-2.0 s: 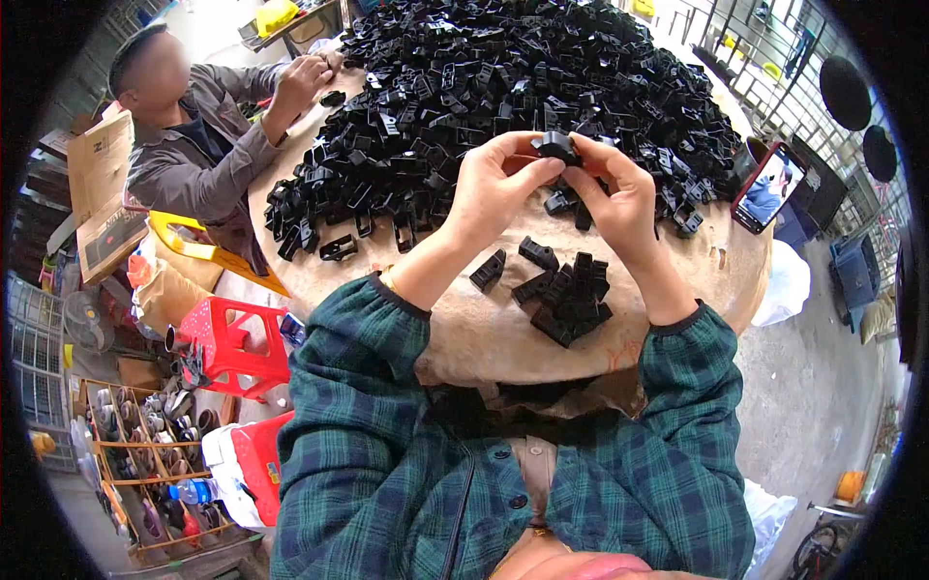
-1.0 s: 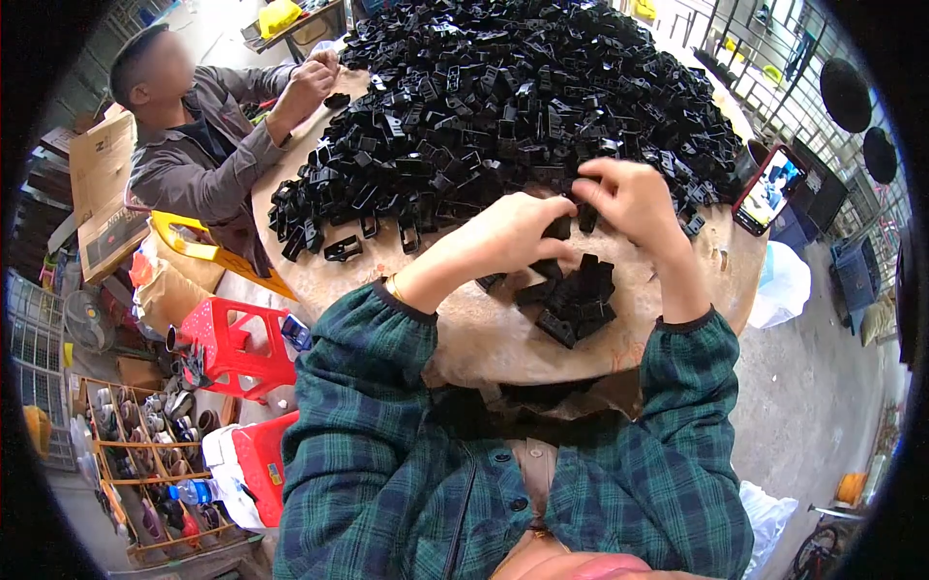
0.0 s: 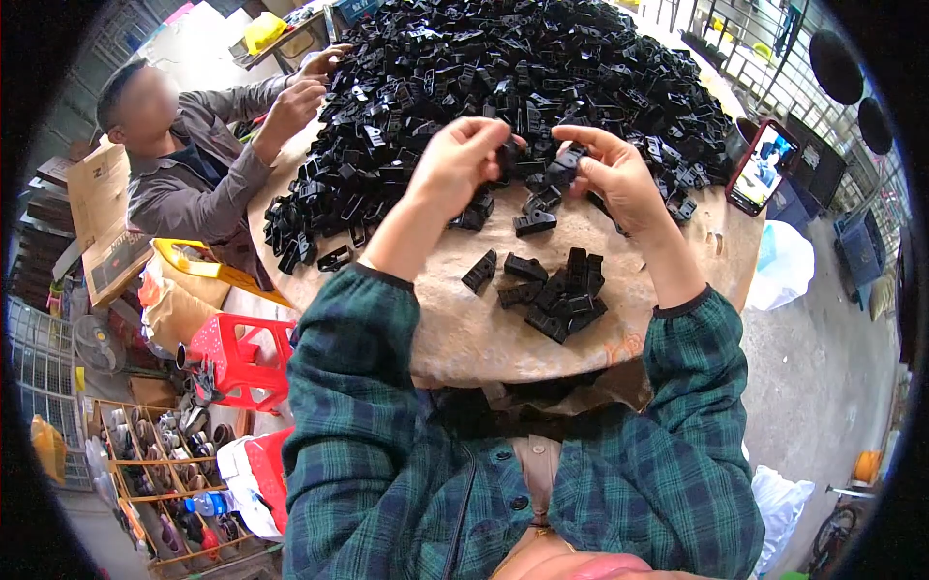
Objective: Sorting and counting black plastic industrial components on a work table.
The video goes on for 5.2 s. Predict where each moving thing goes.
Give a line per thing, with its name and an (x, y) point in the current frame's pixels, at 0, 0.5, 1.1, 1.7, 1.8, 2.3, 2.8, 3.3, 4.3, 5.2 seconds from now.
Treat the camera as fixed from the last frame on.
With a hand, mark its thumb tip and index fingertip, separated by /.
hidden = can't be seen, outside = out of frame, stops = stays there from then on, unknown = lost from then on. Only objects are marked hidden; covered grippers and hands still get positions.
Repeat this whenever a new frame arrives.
black plastic clip: (565, 164) (561, 165) (560, 165) (558, 162) (558, 162) (550, 164) (542, 173) (545, 248) (548, 256) (548, 256)
black plastic clip half: (508, 155) (548, 159) (549, 158) (546, 154) (547, 154) hidden hidden hidden hidden hidden
black plastic clip half: hidden hidden hidden hidden hidden hidden hidden hidden (515, 105) (527, 153)
left hand: (499, 122)/(504, 126) (545, 162)/(543, 144) (545, 168)/(549, 146) (543, 166)/(539, 135) (545, 168)/(541, 135) (554, 188)/(544, 143) (552, 188)/(551, 163) (551, 269)/(559, 251) (519, 116)/(510, 88) (530, 164)/(530, 144)
right hand: (577, 169)/(556, 133) (574, 166)/(563, 144) (577, 162)/(565, 141) (581, 162)/(567, 139) (580, 160)/(568, 136) (573, 170)/(557, 143) (560, 179)/(547, 155) (556, 216)/(548, 196) (557, 169)/(565, 155) (548, 174)/(547, 144)

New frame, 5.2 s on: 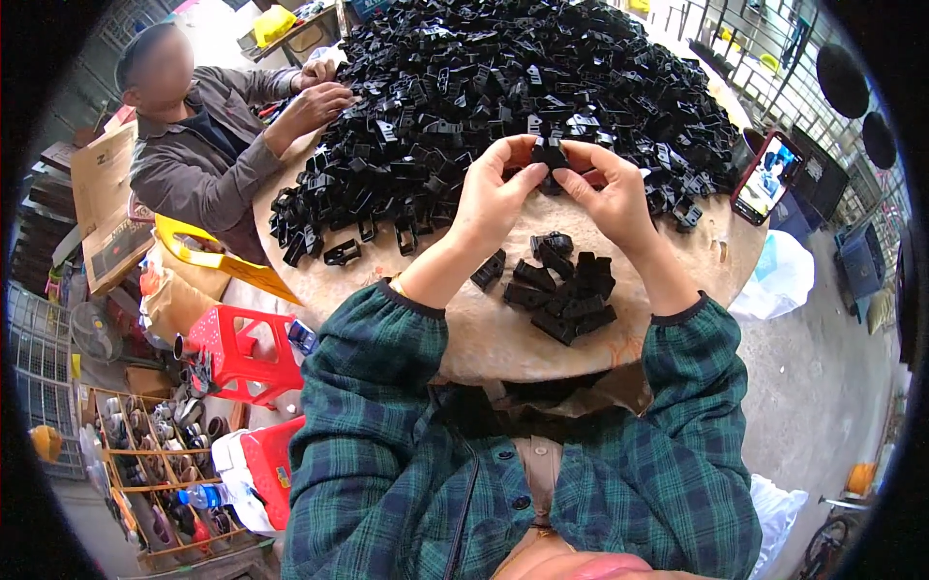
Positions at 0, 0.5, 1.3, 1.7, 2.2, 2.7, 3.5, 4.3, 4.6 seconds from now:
black plastic clip: (553, 154) (541, 159) (554, 264) (557, 293) (557, 293) (557, 293) (557, 293) hidden hidden
black plastic clip: hidden hidden hidden (547, 185) (569, 145) (564, 154) (547, 156) (583, 273) (583, 273)
black plastic clip half: hidden hidden hidden hidden (501, 124) (550, 147) hidden hidden hidden
left hand: (542, 165)/(542, 145) (552, 171)/(547, 149) (563, 272)/(575, 245) (469, 104)/(446, 99) (484, 107)/(485, 104) (550, 158)/(550, 137) (557, 169)/(558, 147) (519, 138)/(512, 133) (484, 117)/(467, 108)
right hand: (559, 175)/(558, 145) (559, 190)/(552, 155) (559, 189)/(556, 161) (564, 188)/(556, 173) (581, 159)/(570, 142) (571, 161)/(560, 151) (570, 168)/(553, 142) (553, 186)/(545, 165) (564, 164)/(555, 147)

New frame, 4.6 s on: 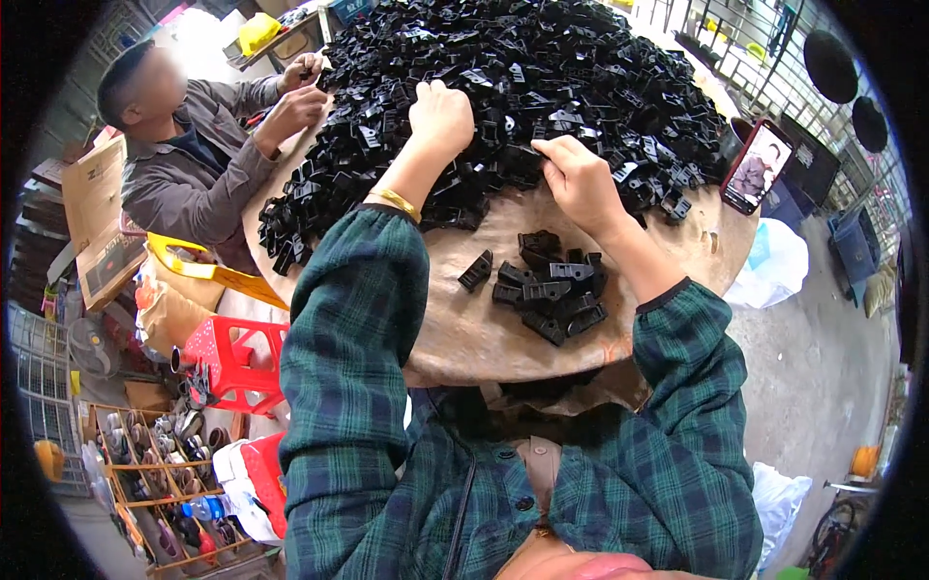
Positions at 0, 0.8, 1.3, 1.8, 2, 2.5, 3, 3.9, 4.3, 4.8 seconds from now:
black plastic clip: (525, 159) (547, 144) (537, 149) (536, 148) (537, 148) (538, 153) (534, 151) (540, 148) (549, 141) (541, 161)
black plastic clip half: hidden hidden hidden hidden hidden hidden hidden (482, 76) (520, 143) (530, 168)
left hand: (467, 118)/(450, 110) (480, 121)/(484, 100) (470, 114)/(460, 106) (454, 104)/(453, 96) (467, 110)/(458, 93) (476, 109)/(473, 107) (473, 103)/(471, 103) (492, 79)/(482, 65) (518, 145)/(519, 122) (540, 188)/(550, 169)
right hand: (548, 162)/(538, 146) (556, 155)/(548, 144) (552, 159)/(548, 152) (555, 160)/(547, 148) (557, 160)/(548, 147) (555, 162)/(549, 148) (551, 161)/(545, 147) (561, 158)/(552, 143) (563, 148)/(550, 136) (556, 159)/(543, 144)

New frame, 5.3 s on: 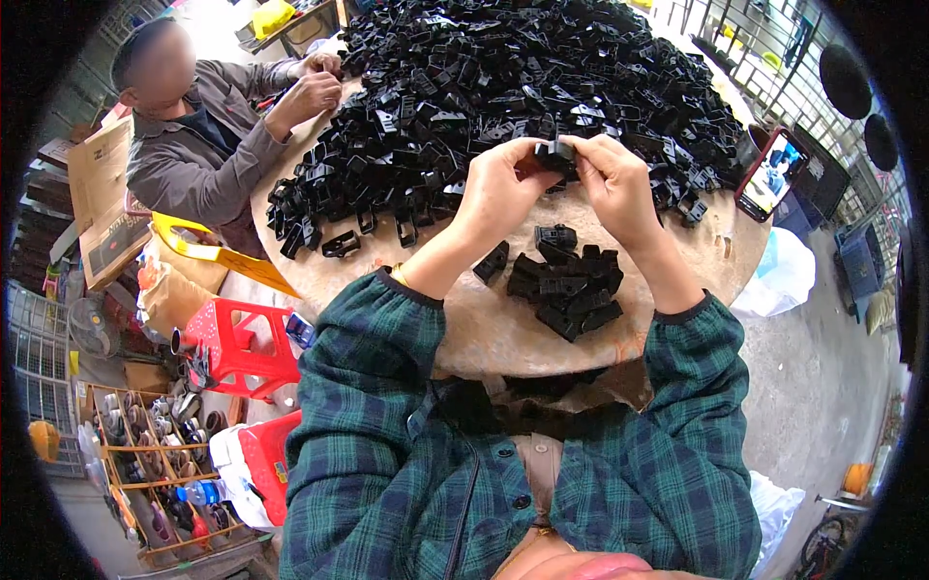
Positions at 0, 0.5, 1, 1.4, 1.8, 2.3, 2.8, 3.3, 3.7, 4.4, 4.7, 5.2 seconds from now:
black plastic clip: (556, 154) (551, 156) (555, 160) (591, 264) (591, 262) (591, 262) (591, 262) (591, 262) (591, 262) hidden hidden hidden
black plastic clip: hidden hidden hidden hidden (560, 164) (559, 164) (573, 133) (574, 135) (575, 136) (563, 144) (554, 146) (622, 299)
black plastic clip half: hidden hidden hidden hidden hidden (490, 129) (550, 127) (560, 130) (561, 132) hidden hidden hidden
left hand: (555, 176)/(555, 156) (568, 175)/(569, 157) (559, 172)/(561, 156) (600, 279)/(612, 243) (483, 128)/(484, 116) (470, 138)/(487, 128) (546, 136)/(556, 126) (554, 146)/(558, 128) (554, 147)/(557, 129) (573, 158)/(575, 143) (558, 140)/(568, 130) (614, 307)/(636, 275)
right hand: (584, 156)/(568, 138) (581, 168)/(566, 140) (579, 155)/(555, 143) (553, 195)/(553, 169) (555, 179)/(548, 150) (567, 170)/(556, 147) (599, 136)/(585, 120) (594, 139)/(580, 131) (595, 143)/(582, 136) (596, 150)/(587, 138) (594, 132)/(564, 115) (540, 180)/(537, 152)

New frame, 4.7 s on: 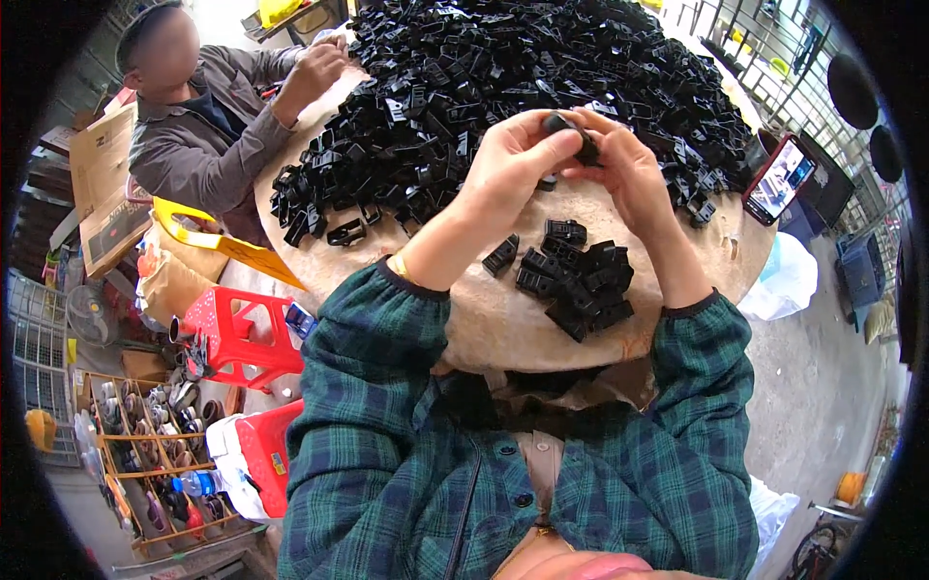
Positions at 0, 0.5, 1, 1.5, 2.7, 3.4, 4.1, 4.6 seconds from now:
black plastic clip: (572, 139) (635, 295) (650, 309) stops
black plastic clip: hidden (559, 166) (584, 135) (610, 125) (588, 123) (587, 123) (584, 129) (578, 139)
black plastic clip half: hidden hidden (519, 98) (565, 127) (576, 116) (575, 119) hidden hidden
left hand: (574, 134)/(584, 125) (624, 303)/(647, 273) (502, 122)/(518, 105) (563, 125)/(581, 120) (578, 129)/(588, 121) (574, 135)/(567, 100) (577, 142)/(569, 103) (584, 147)/(584, 112)
right hand: (609, 128)/(578, 110) (552, 174)/(549, 146) (591, 147)/(587, 109) (605, 137)/(609, 104) (592, 144)/(596, 121) (590, 150)/(584, 131) (589, 155)/(597, 136) (582, 163)/(582, 130)

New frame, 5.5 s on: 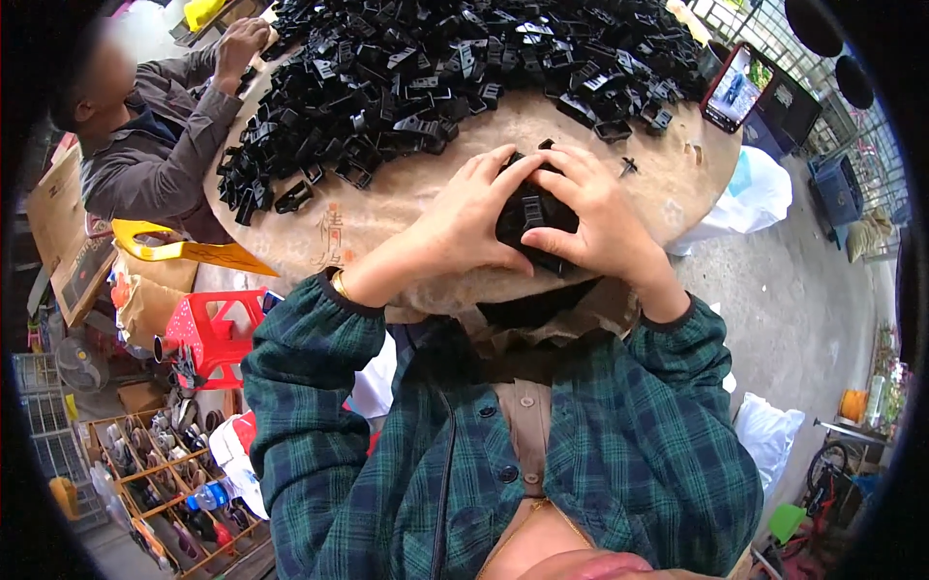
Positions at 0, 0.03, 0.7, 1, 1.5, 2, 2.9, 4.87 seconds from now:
left hand: (523, 264)/(538, 151) (526, 267)/(543, 155) (579, 329)/(610, 311) (557, 366)/(577, 347) (507, 106)/(476, 51) (534, 139)/(526, 91) (553, 148)/(566, 124) (450, 65)/(444, 41)
right hand: (531, 238)/(539, 172) (535, 241)/(544, 176) (599, 318)/(612, 306) (588, 348)/(586, 331) (569, 73)/(563, 46) outside outside (547, 101)/(537, 84)

